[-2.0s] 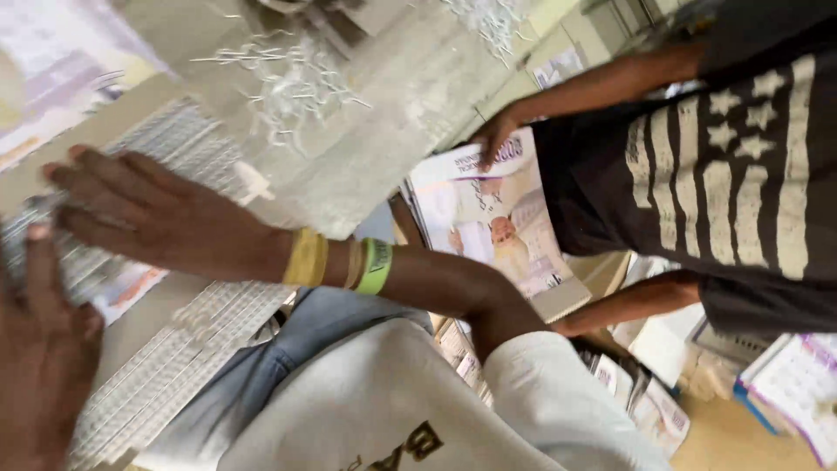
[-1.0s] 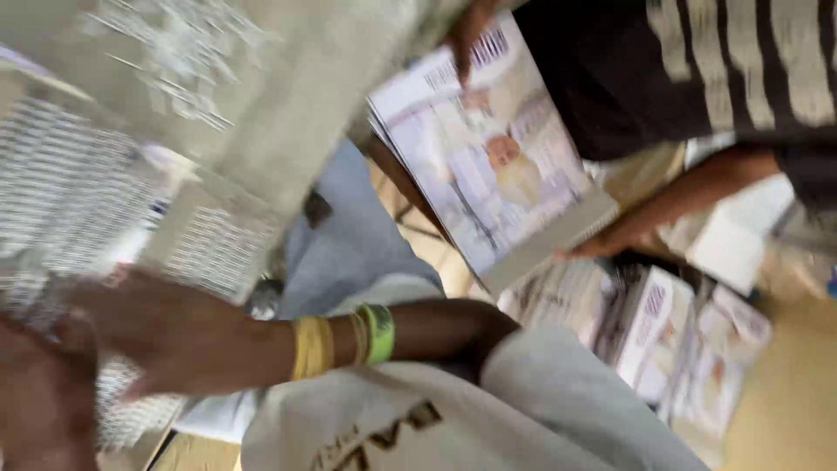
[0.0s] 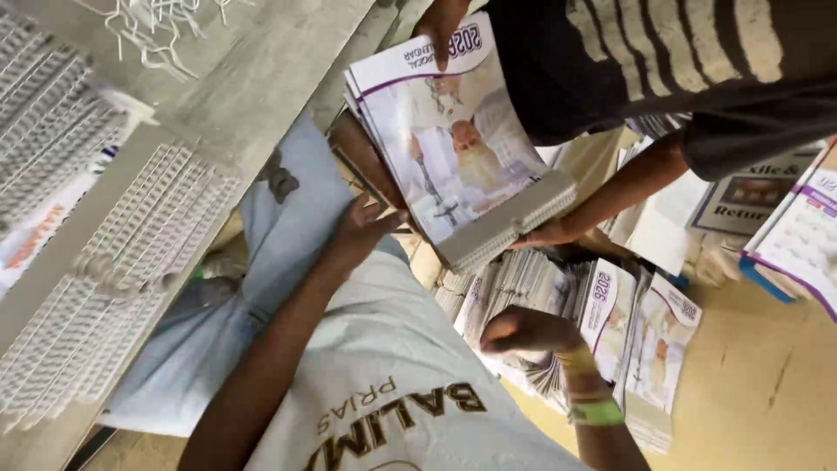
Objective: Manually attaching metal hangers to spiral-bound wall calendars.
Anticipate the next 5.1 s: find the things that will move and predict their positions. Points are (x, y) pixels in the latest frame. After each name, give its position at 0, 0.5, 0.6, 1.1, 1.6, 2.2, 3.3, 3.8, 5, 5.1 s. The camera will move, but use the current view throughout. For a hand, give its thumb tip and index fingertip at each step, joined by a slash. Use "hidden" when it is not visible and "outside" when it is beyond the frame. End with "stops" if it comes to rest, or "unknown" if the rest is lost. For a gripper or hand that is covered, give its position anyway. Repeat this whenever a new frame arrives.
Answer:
stack of spiral-bound calendars: (458, 141) (477, 186) (478, 191) (498, 184) outside outside outside outside outside outside
left hand: (405, 214)/(362, 199) (442, 202)/(415, 187) (442, 209)/(417, 205) (452, 199)/(428, 217) (81, 42)/outside outside outside outside outside outside
right hand: (481, 341)/(482, 349) (491, 167)/(507, 173) (502, 165)/(500, 181) (518, 170)/(512, 173) outside outside outside outside outside outside

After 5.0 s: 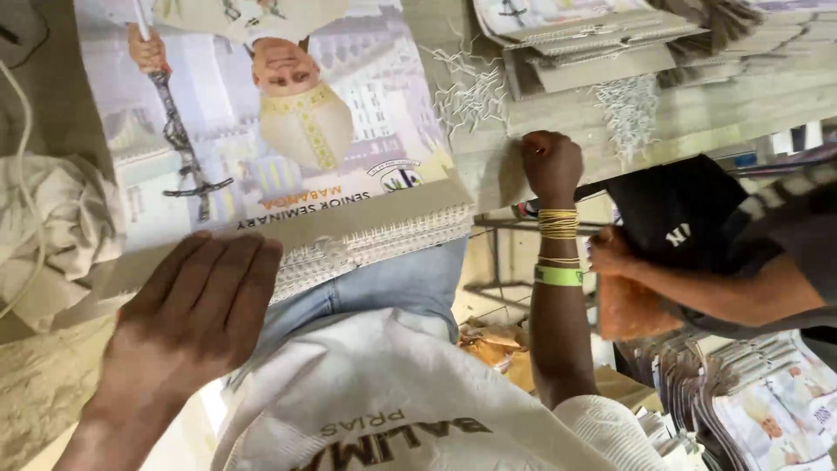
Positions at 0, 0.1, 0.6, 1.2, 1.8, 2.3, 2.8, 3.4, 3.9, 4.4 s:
spiral-bound wall calendar: (268, 105) (252, 111) (255, 120) (251, 123) (251, 102) (244, 97) (238, 91) (229, 93) (243, 80) (263, 20)
white wire hanger: hidden hidden (363, 218) (352, 230) (310, 253) (334, 231) (347, 232) (355, 228) (354, 224) (318, 178)
left hand: (266, 256)/(268, 246) (252, 269)/(261, 259) (254, 267)/(259, 254) (245, 259)/(254, 258) (244, 262)/(257, 256) (287, 248)/(293, 254) (286, 250)/(296, 245) (272, 238)/(295, 236) (226, 227)/(246, 240) (206, 124)/(265, 158)
right hand: (530, 146)/(523, 151) (543, 147)/(535, 140) (380, 211)/(377, 212) (366, 229)/(367, 232) (323, 261)/(316, 261) (331, 229)/(327, 244) (337, 224)/(337, 237) (336, 218)/(335, 230) (370, 216)/(362, 220) (522, 128)/(527, 126)

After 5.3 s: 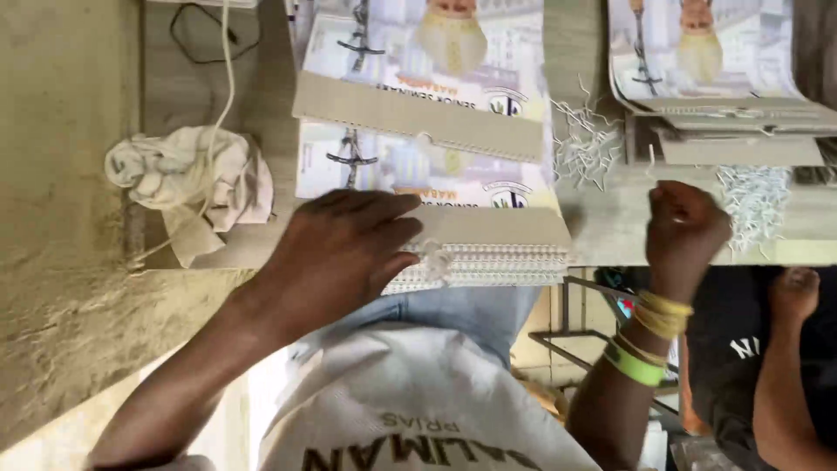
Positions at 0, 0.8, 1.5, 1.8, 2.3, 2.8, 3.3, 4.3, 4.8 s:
spiral-bound wall calendar: (429, 183) (415, 176) (410, 177) (405, 173) (409, 170) (410, 171) (402, 173) (436, 109) (436, 109)
spiral-bound wall calendar: hidden hidden hidden hidden hidden hidden hidden (457, 205) (435, 187)
white wire hanger: (651, 160) (526, 233) (470, 253) (452, 250) (463, 254) (467, 246) (479, 244) (455, 162) (442, 119)
left hand: (415, 262)/(409, 237) (380, 231)/(388, 239) (404, 246)/(393, 252) (398, 240)/(399, 247) (404, 242)/(424, 251) (446, 233)/(443, 255) (439, 229)/(457, 217) (422, 261)/(428, 215) (401, 243)/(388, 242)
right hand: (656, 190)/(661, 184) (542, 227)/(548, 224) (486, 252)/(486, 253) (461, 247)/(462, 254) (480, 231)/(470, 238) (485, 226)/(471, 241) (469, 240)/(480, 230) (598, 189)/(603, 190) (624, 193)/(622, 191)

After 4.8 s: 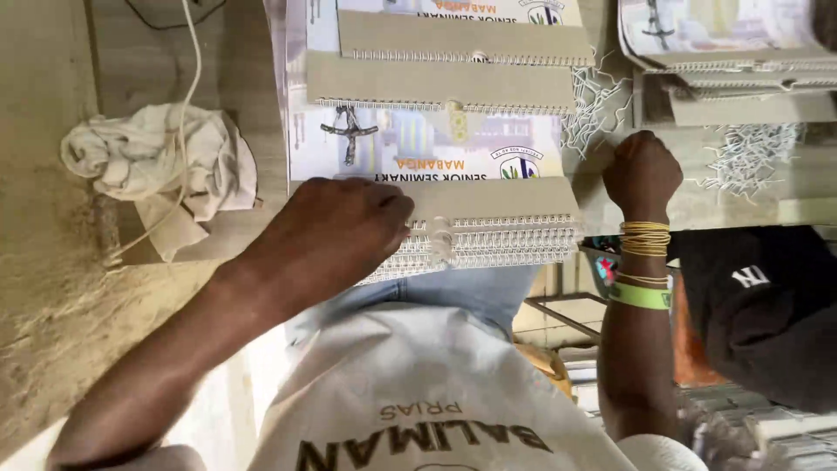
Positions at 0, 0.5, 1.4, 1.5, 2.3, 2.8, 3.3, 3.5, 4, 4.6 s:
spiral-bound wall calendar: (432, 164) (429, 129) (402, 131) (400, 133) (401, 139) (410, 140) (397, 138) (395, 133) (419, 130) (455, 127)
white wire hanger: hidden (671, 107) (447, 183) (448, 185) (439, 198) (468, 202) (473, 198) (470, 197) (476, 190) (483, 184)
left hand: (397, 228)/(382, 227) (387, 168)/(390, 177) (360, 186)/(379, 187) (359, 188)/(378, 186) (380, 182)/(397, 203) (430, 197)/(427, 220) (426, 184)/(436, 201) (437, 168)/(437, 193) (460, 182)/(484, 195) (456, 190)/(437, 181)
right hand: (628, 158)/(626, 156) (688, 142)/(691, 128) (484, 182)/(470, 183) (486, 184)/(469, 191) (467, 182)/(460, 191) (477, 183)/(469, 198) (473, 184)/(472, 190) (470, 182)/(468, 186) (482, 181)/(484, 175) (615, 116)/(612, 116)

